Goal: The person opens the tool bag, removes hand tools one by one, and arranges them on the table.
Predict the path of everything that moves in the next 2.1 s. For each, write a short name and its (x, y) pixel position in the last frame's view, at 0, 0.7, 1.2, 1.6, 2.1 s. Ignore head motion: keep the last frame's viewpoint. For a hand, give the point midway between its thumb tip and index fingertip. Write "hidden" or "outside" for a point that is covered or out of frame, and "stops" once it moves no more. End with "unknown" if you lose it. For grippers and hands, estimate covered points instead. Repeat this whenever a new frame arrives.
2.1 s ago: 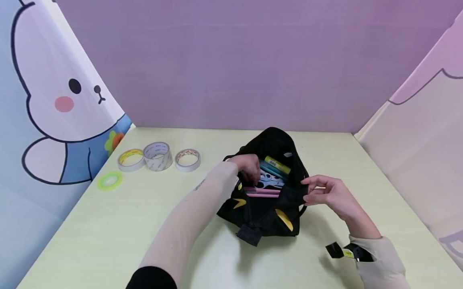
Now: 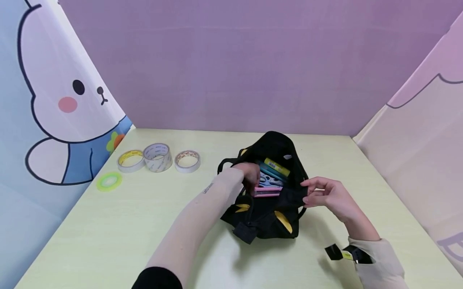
pink utility knife: (265, 191) (270, 173) (271, 167) (268, 160) (267, 138)
left hand: (253, 190) (258, 180) (260, 173) (257, 167) (256, 149)

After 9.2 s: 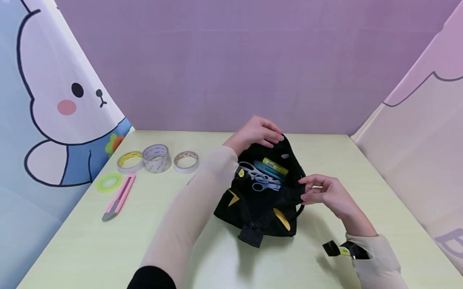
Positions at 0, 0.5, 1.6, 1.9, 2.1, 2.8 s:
small light blue scissors: (265, 185) (265, 185) (265, 186) (265, 185) (265, 184) (258, 168)

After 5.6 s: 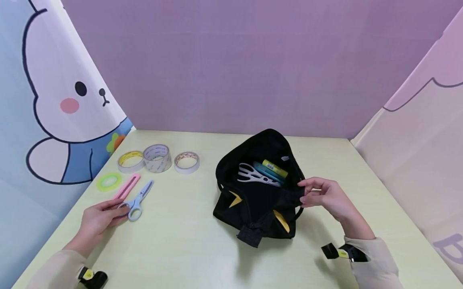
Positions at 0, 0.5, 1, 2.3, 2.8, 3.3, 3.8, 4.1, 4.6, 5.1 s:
large white scissors: (255, 176) (255, 176) (255, 176) (255, 176) (255, 176) (255, 176) (262, 180) (266, 181) stops
left hand: (128, 205) (127, 212) (129, 202) (235, 124) (271, 146) (269, 169) (265, 178) (263, 179) (265, 182) (261, 183)

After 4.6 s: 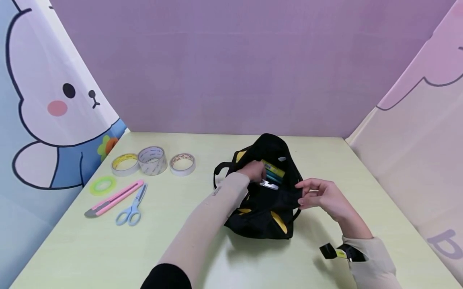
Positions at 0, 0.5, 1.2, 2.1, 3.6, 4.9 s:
large white scissors: (265, 184) (263, 183) (261, 169) (258, 154) (176, 170) (156, 206)
left hand: (261, 182) (258, 184) (259, 169) (258, 145) (175, 157) (158, 198)
right hand: (296, 196) (297, 196) (304, 191) (302, 190) stops

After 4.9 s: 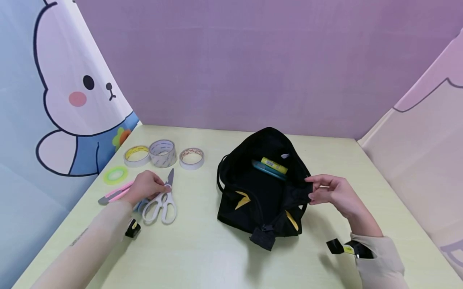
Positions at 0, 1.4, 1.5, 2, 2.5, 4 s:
left hand: (166, 190) (237, 123) (246, 119) (278, 124) (280, 151) (263, 166)

